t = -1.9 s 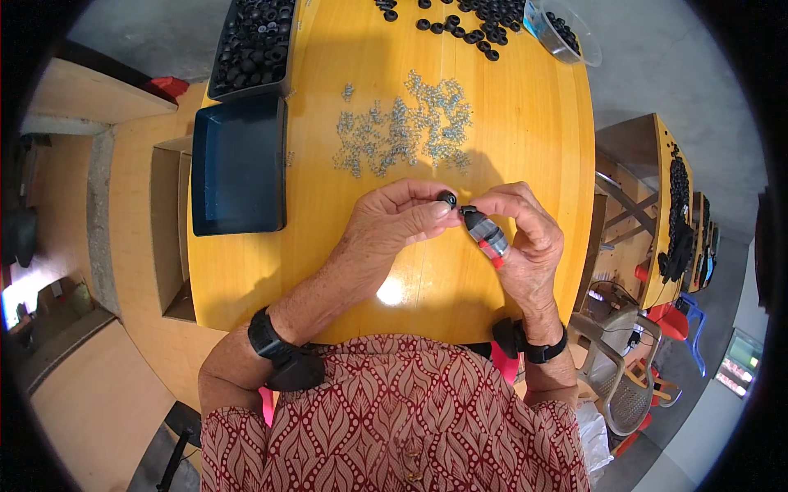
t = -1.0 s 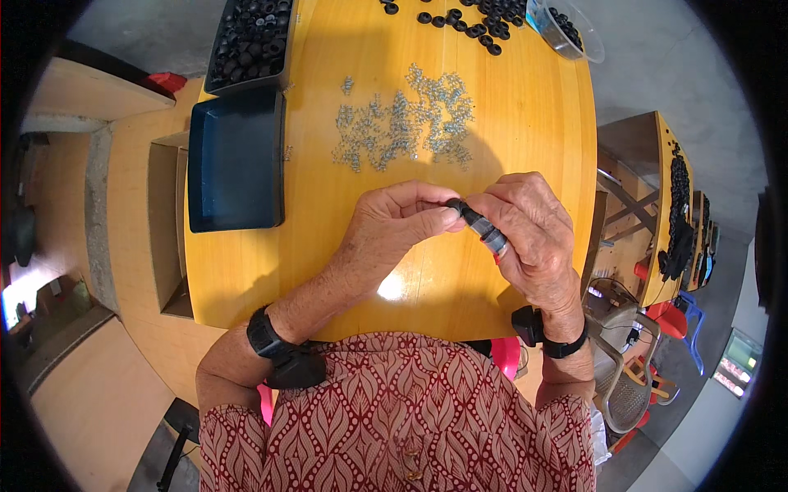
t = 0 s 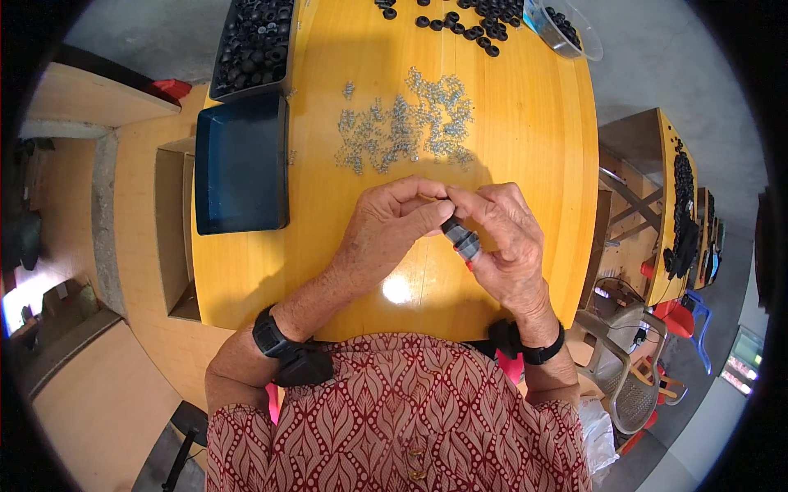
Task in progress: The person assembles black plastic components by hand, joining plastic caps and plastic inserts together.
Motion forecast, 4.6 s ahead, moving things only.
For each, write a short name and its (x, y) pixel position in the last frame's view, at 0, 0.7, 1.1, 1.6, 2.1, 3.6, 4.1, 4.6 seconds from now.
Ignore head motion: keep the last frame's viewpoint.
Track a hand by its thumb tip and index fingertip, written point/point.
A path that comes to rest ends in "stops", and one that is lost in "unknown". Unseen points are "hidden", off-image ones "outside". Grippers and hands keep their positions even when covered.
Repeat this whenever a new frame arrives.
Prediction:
black round plastic cap: (447, 205) (455, 210) (457, 206) (458, 213) (455, 214) (456, 229) (461, 224) (467, 217)
left hand: (445, 204)/(451, 199) (445, 209)/(451, 206) (447, 210)/(453, 202) (447, 221)/(448, 210) (444, 217)/(450, 211) (449, 237)/(458, 223) (451, 226)/(458, 220) (458, 221)/(466, 211)
right hand: (456, 231)/(456, 190) (461, 232)/(470, 201) (460, 234)/(466, 199) (468, 232)/(471, 206) (459, 235)/(468, 206) (468, 248)/(477, 225) (458, 246)/(473, 217) (457, 236)/(478, 205)

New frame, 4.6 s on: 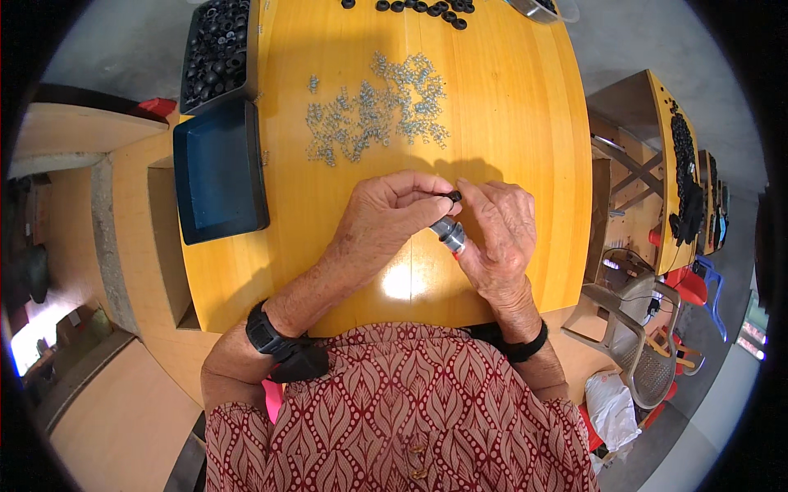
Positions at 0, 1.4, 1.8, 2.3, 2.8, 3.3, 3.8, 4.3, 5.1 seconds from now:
black round plastic cap: (453, 197) (443, 216) (451, 214) (453, 204) (449, 217) (447, 216) (446, 214) (444, 213) (451, 245)
left hand: (443, 203)/(452, 192) (438, 172)/(451, 170) (441, 186)/(450, 178) (441, 213)/(444, 206) (439, 191)/(442, 186) (456, 174)/(469, 164) (447, 171)/(466, 160) (440, 224)/(444, 210) (445, 259)/(452, 234)
right hand: (446, 218)/(462, 183) (446, 222)/(457, 198) (448, 222)/(463, 188) (447, 224)/(459, 179) (448, 222)/(459, 201) (427, 232)/(435, 213) (429, 233)/(436, 213) (441, 234)/(452, 186) (469, 265)/(472, 242)

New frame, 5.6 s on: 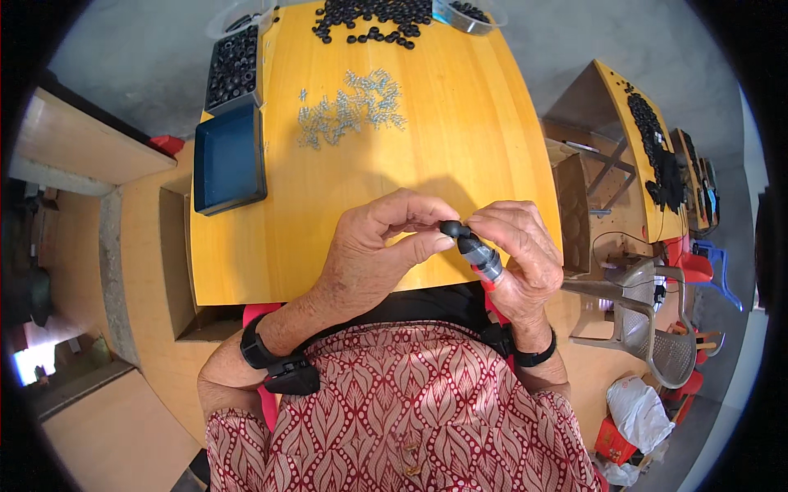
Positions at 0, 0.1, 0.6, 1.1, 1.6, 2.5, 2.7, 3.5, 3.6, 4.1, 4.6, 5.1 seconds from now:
black round plastic cap: (451, 229) (449, 215) (451, 203) (445, 196) (443, 199) (440, 215) (439, 224) (429, 223) (428, 226) (425, 221) (422, 219) (425, 215)
left hand: (441, 241)/(447, 217) (443, 232)/(449, 209) (434, 200)/(447, 190) (428, 190)/(439, 189) (430, 197)/(436, 197) (430, 216)/(436, 214) (431, 223)/(438, 219) (422, 228)/(432, 218) (422, 229)/(431, 219) (420, 228)/(428, 215) (415, 223)/(421, 214) (416, 219)/(421, 214)
right hand: (462, 242)/(469, 218) (465, 237)/(472, 213) (464, 225)/(465, 193) (459, 219)/(467, 184) (450, 222)/(462, 186) (455, 235)/(458, 202) (454, 239)/(449, 212) (450, 239)/(452, 216) (453, 240)/(454, 215) (444, 237)/(441, 214) (427, 246)/(428, 203) (425, 236)/(434, 207)

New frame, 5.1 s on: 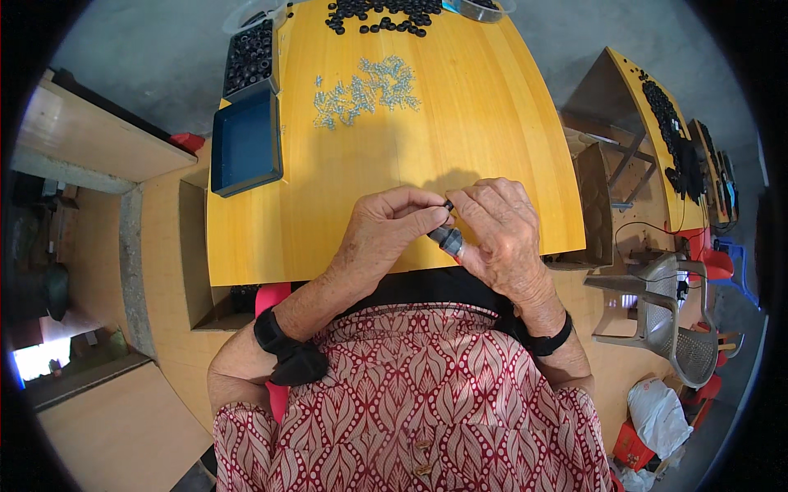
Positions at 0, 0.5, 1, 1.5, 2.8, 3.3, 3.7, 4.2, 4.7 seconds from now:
black round plastic cap: (448, 207) (447, 213) (450, 221) (448, 214) hidden hidden (446, 221) (337, 162) hidden
left hand: (439, 211)/(444, 206) (438, 216)/(441, 212) (443, 220)/(445, 221) (441, 217)/(445, 219) (456, 182)/(468, 180) (461, 192)/(465, 193) (406, 180)/(427, 177) (326, 174)/(332, 150) (163, 235)/(160, 227)
right hand: (449, 229)/(457, 197) (451, 234)/(460, 212) (453, 237)/(469, 226) (452, 238)/(468, 220) (433, 236)/(437, 215) (421, 256)/(419, 234) (439, 230)/(460, 223) (427, 191)/(424, 161) (503, 136)/(494, 112)

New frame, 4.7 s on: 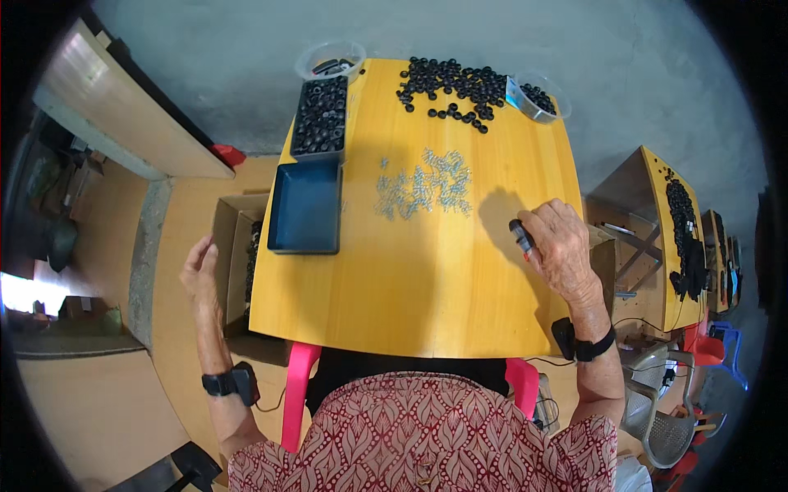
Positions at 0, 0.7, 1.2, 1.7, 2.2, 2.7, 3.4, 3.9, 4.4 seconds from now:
black round plastic cap: hidden hidden hidden (423, 266) (409, 253) (419, 254) stops
left hand: (212, 243)/(209, 234) (374, 265)/(385, 257) (392, 240)/(404, 235) (417, 264)/(423, 253) (397, 246)/(413, 249) (407, 251)/(420, 250) stops
right hand: (528, 238)/(526, 220) (452, 118)/(454, 116) (429, 194)/(426, 179) (436, 273)/(432, 256) (426, 177)/(411, 162) (424, 179)/(410, 170) (471, 159)/(462, 143) (461, 176)/(451, 162) (426, 186)/(417, 176)

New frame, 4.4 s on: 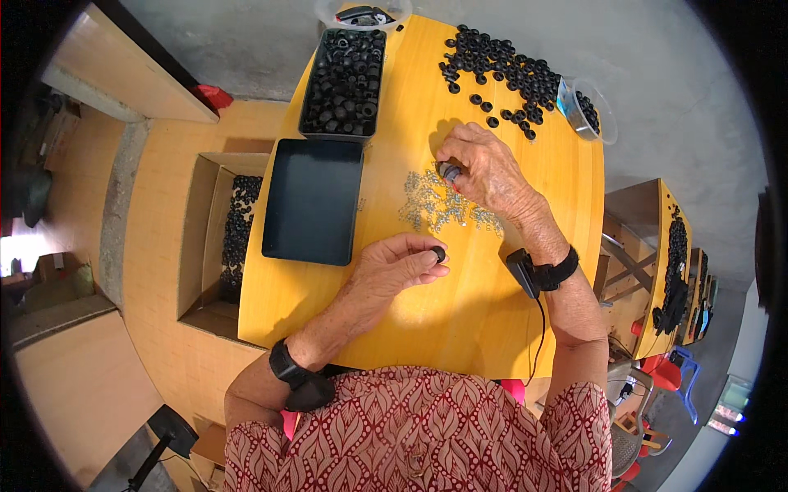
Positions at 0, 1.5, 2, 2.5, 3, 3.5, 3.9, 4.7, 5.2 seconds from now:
black round plastic cap: (438, 255) (471, 258) (463, 256) (454, 255) (454, 262) (451, 261) (453, 265) (454, 260) (470, 228)
left hand: (430, 253)/(439, 244) (463, 259)/(468, 247) (456, 260)/(463, 247) (448, 256)/(455, 246) (446, 262)/(456, 256) (443, 260)/(455, 254) (444, 263)/(454, 256) (446, 260)/(457, 254) (461, 231)/(469, 217)
right hand: (455, 172)/(449, 159) (490, 282)/(496, 260) (484, 292)/(480, 259) (543, 126)/(542, 107) (495, 119)/(505, 93) (522, 119)/(524, 101) (547, 109)/(547, 91) (455, 67)/(450, 61) (480, 254)/(485, 235)

